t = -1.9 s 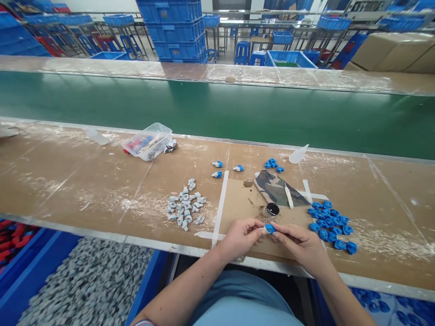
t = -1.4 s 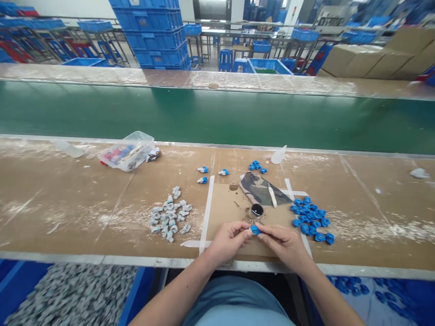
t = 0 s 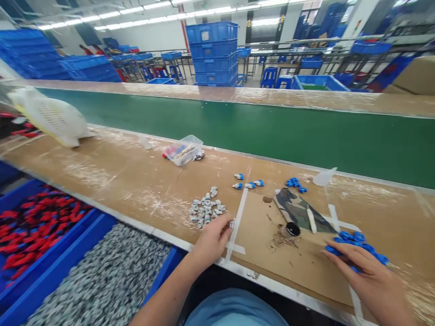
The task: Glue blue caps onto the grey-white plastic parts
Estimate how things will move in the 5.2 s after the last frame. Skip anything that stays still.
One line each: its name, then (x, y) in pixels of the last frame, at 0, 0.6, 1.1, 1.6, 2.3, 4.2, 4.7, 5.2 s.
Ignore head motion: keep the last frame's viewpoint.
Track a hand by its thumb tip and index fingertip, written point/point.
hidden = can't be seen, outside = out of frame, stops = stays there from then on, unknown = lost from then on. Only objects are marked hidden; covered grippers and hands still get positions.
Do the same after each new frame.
blue plastic cap: (331, 250) (306, 231) (298, 229) (305, 231) (285, 249) hidden hidden hidden
grey-white plastic part: (232, 224) (272, 240) (272, 238) (279, 241) (280, 251) hidden hidden hidden
blue plastic cap: hidden hidden hidden hidden hidden hidden (326, 249) (300, 231)
grey-white plastic part: hidden hidden hidden hidden hidden hidden (231, 208) (276, 242)
left hand: (231, 230)/(237, 223) (282, 243)/(270, 240) (277, 243)/(273, 235) (284, 248)/(281, 237) (287, 258)/(284, 241) (227, 204)/(233, 200) (229, 211)/(234, 210) (277, 245)/(281, 241)
right hand: (331, 254)/(328, 245) (310, 236)/(303, 228) (304, 235)/(297, 228) (308, 232)/(303, 228) (291, 252)/(282, 247) unknown

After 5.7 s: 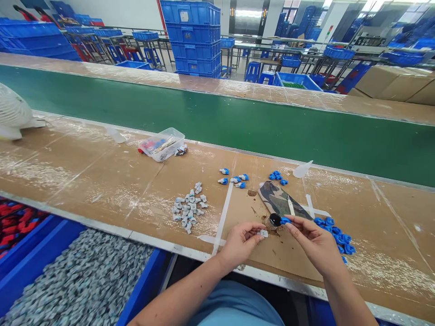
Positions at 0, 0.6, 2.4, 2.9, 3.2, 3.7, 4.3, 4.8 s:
blue plastic cap: (285, 221) (269, 238) hidden hidden hidden hidden hidden hidden
blue plastic cap: hidden hidden (313, 238) (283, 222) (281, 221) (285, 222) (269, 240) (268, 242)
grey-white plastic part: hidden hidden hidden (243, 230) (250, 235) (263, 234) (264, 241) (264, 244)
left hand: (264, 237)/(266, 229) (268, 243)/(269, 230) (206, 205)/(210, 206) (251, 234)/(245, 227) (261, 239)/(251, 233) (269, 239)/(262, 232) (272, 246)/(267, 236) (273, 249)/(266, 236)
right hand: (287, 225)/(282, 217) (275, 242)/(266, 234) (309, 242)/(306, 231) (288, 227)/(280, 219) (287, 226)/(278, 217) (287, 228)/(283, 218) (275, 243)/(266, 237) (272, 247)/(264, 244)

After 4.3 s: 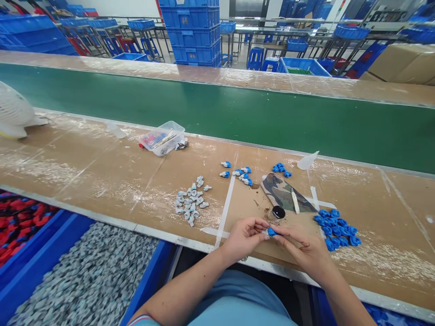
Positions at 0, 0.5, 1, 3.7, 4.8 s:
blue plastic cap: hidden hidden hidden (331, 245) (286, 212)
left hand: (275, 238)/(269, 229) (275, 241)/(268, 228) (277, 236)/(271, 233) (210, 206)/(220, 204) (263, 229)/(260, 223)
right hand: (277, 235)/(269, 229) (275, 239)/(266, 236) (278, 237)/(272, 230) (325, 245)/(322, 238) (290, 217)/(286, 209)

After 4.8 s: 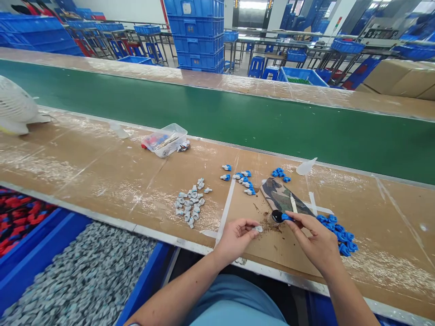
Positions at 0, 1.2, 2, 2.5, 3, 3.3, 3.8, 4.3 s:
blue plastic cap: (285, 216) (265, 238) (250, 206) (252, 199) stops
grey-white plastic part: (258, 229) (261, 240) (245, 207) (249, 196) stops
blue plastic cap: hidden hidden hidden (333, 248) (307, 232) (290, 221) (282, 217) (282, 225)
grey-white plastic part: hidden hidden hidden hidden hidden (238, 219) (257, 228) (266, 231)
left hand: (262, 233)/(259, 226) (268, 243)/(264, 232) (248, 209)/(248, 202) (217, 207)/(221, 199) (202, 204)/(207, 203) (235, 220)/(241, 216) (255, 232)/(261, 226) (266, 236)/(265, 226)
right hand: (289, 221)/(284, 213) (269, 243)/(264, 241) (339, 249)/(333, 244) (326, 252)/(326, 247) unknown

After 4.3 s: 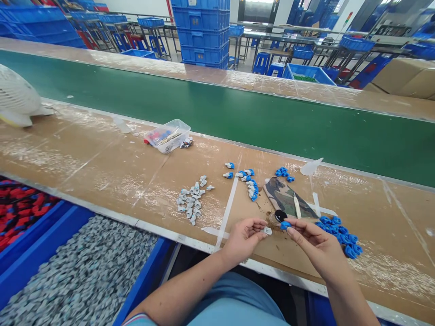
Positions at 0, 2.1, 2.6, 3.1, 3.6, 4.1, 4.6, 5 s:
bunch of blue-capped parts: (246, 178) (255, 172) (270, 135) (282, 135) stops
blue plastic cap: hidden hidden hidden hidden hidden (327, 240) (311, 235) (297, 230)
left hand: (269, 235)/(267, 225) (264, 186)/(250, 161) (271, 141)/(257, 132) (266, 154)/(266, 145) (230, 214)/(233, 205) (200, 207)/(201, 198) (202, 209)/(204, 202) (214, 196)/(219, 196)

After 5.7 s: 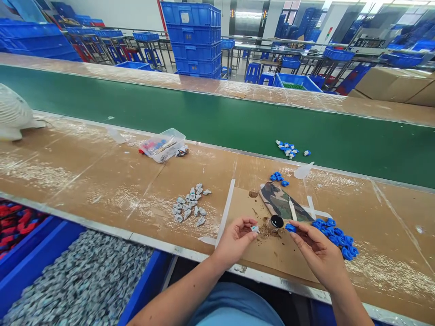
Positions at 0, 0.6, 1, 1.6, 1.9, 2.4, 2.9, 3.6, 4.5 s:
blue plastic cap: (291, 227) (286, 223) (283, 222) (276, 232) (270, 238) (273, 245) (272, 241) (273, 251) (274, 245)
grey-white plastic part: (255, 229) (255, 230) (258, 231) (268, 236) (266, 240) (268, 247) (266, 241) (266, 252) (268, 246)
left hand: (261, 233)/(257, 224) (261, 231)/(259, 227) (263, 234)/(262, 228) (272, 240)/(270, 232) (272, 244)/(270, 232) (275, 251)/(270, 234) (269, 246)/(267, 230) (264, 254)/(276, 235) (277, 249)/(272, 248)
right hand: (292, 235)/(287, 223) (290, 227)/(284, 221) (288, 226)/(281, 219) (281, 238)/(275, 229) (277, 242)/(269, 235) (276, 248)/(270, 244) (279, 248)/(271, 242) (281, 257)/(271, 251) (279, 253)/(273, 244)

